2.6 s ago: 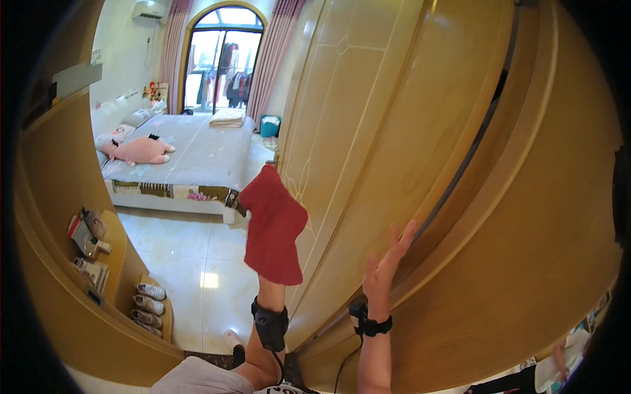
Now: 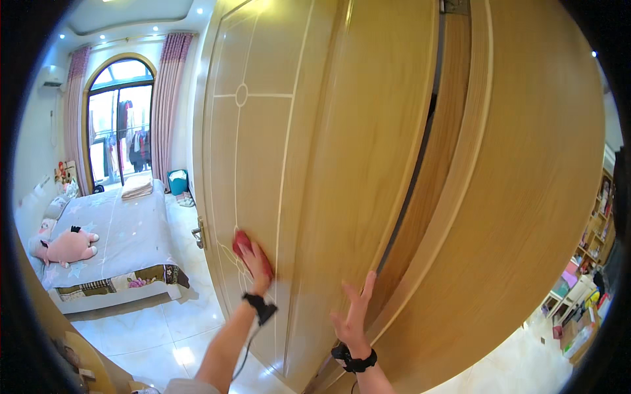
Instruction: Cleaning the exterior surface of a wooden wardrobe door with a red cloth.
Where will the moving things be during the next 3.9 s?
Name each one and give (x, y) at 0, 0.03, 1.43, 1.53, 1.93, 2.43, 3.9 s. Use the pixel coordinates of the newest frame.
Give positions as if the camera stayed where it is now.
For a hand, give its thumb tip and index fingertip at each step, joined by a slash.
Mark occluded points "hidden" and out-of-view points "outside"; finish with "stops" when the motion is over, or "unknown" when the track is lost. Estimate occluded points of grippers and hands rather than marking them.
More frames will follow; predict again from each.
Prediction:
red cloth: (250, 252) (253, 261) (274, 320) (268, 329) (291, 329) (303, 361) (536, 201)
left hand: (253, 239)/(239, 235) (258, 245)/(244, 241) (247, 308)/(261, 293) (237, 319)/(252, 306) (269, 313)/(282, 305) (289, 332)/(299, 333) (138, 357)/(143, 381)
right hand: (330, 311)/(345, 281) (331, 311)/(346, 281) (329, 323)/(338, 296) (323, 333)/(330, 314) (294, 332)/(289, 324) (319, 367)/(308, 354) (514, 197)/(537, 168)

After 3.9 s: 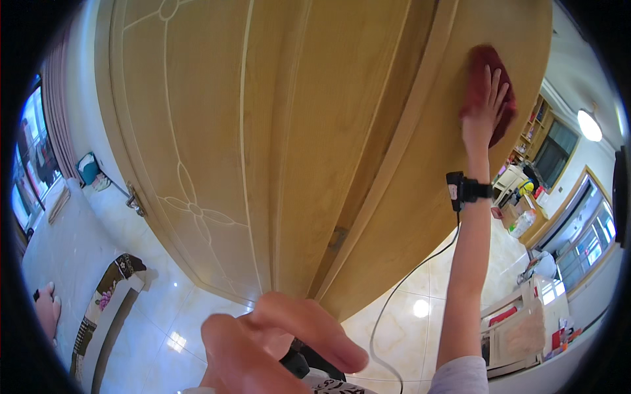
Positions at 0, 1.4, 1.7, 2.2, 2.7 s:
red cloth: (488, 94) (488, 116) (480, 132) (350, 150) (338, 151)
left hand: outside outside/(351, 349) (180, 313)/(207, 354) (148, 265)/(147, 248) (162, 226)/(164, 220)
right hand: (467, 88)/(488, 69) (475, 105)/(490, 86) (476, 124)/(487, 106) (344, 145)/(362, 126) (317, 154)/(337, 129)

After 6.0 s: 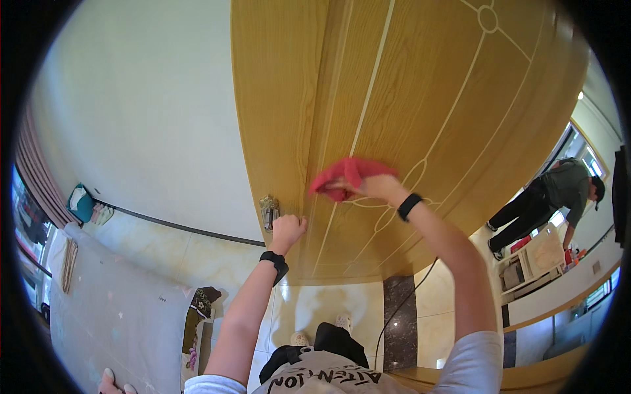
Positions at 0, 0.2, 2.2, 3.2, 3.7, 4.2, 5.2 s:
red cloth: (350, 176) (405, 41) (324, 169) (275, 110) (484, 12) (491, 28) (332, 174)
left hand: (302, 217)/(292, 226) (303, 218)/(292, 228) (303, 202)/(295, 209) (304, 197)/(298, 202) (302, 199)/(295, 206) (307, 209)/(297, 215) (299, 207)/(290, 213)
right hand: (336, 174)/(324, 162) (389, 54)/(383, 26) (312, 162)/(298, 151) (277, 124)/(254, 118) (464, 3)/outside (472, 19)/(492, 11) (327, 188)/(318, 176)

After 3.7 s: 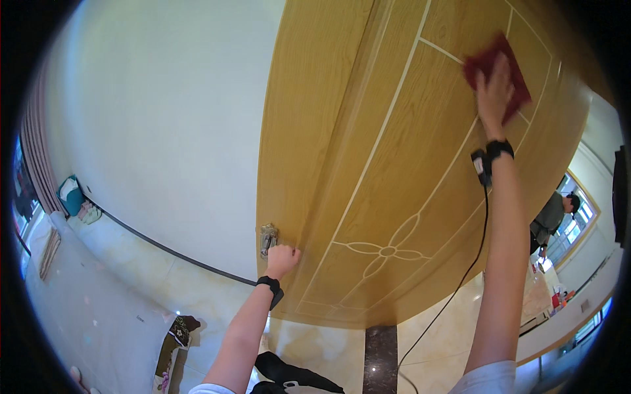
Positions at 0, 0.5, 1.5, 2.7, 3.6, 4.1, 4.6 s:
red cloth: (497, 79) (500, 94) (329, 227) (420, 183) (524, 175) (436, 204) (395, 162)
right hand: (480, 69)/(501, 57) (484, 85)/(503, 76) (323, 241)/(316, 228) (410, 193)/(407, 172) (515, 164)/(528, 160) (416, 195)/(439, 190) (388, 179)/(384, 159)

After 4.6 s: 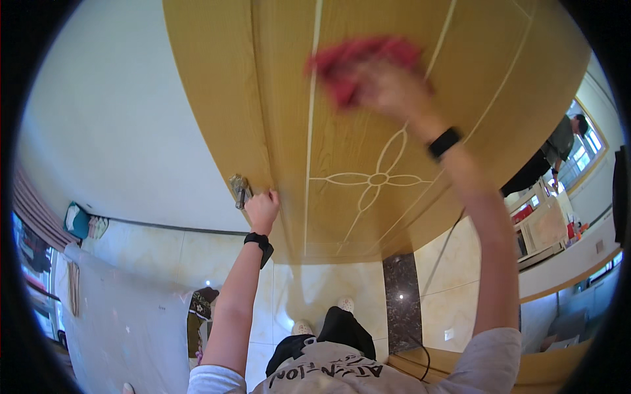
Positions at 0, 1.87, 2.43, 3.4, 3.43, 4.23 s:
red cloth: (363, 69) (312, 148) (347, 49) (417, 113) (401, 135) outside
right hand: (359, 90)/(348, 69) (318, 147)/(297, 132) (324, 71)/(318, 40) (394, 128)/(401, 102) (387, 148)/(389, 126) outside

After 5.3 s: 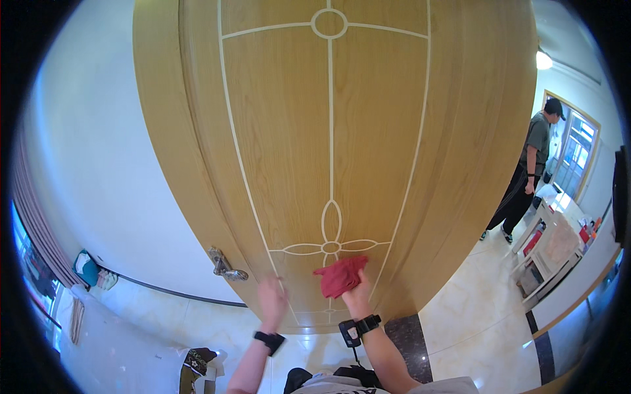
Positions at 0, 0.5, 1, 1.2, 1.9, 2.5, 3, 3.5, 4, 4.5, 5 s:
red cloth: (341, 276) (372, 323) (359, 372) (353, 384) (360, 365) (303, 333) (245, 300) (240, 290) (243, 286) (259, 287) (201, 289)
left hand: (284, 287)/(278, 278) (378, 312)/(387, 304) (352, 351)/(365, 354) (356, 371)/(359, 365) (336, 353)/(360, 344) (281, 340)/(289, 327) (224, 305)/(226, 287) (226, 280)/(231, 281) (231, 278)/(233, 283) (243, 276)/(244, 272) (200, 293)/(204, 283)
right hand: (362, 266)/(352, 259) (382, 311)/(378, 301) (362, 367)/(364, 354) (358, 371)/(360, 360) (378, 330)/(378, 327) (361, 267)/(357, 259) (303, 219)/(297, 203) (291, 213)/(283, 200) unknown

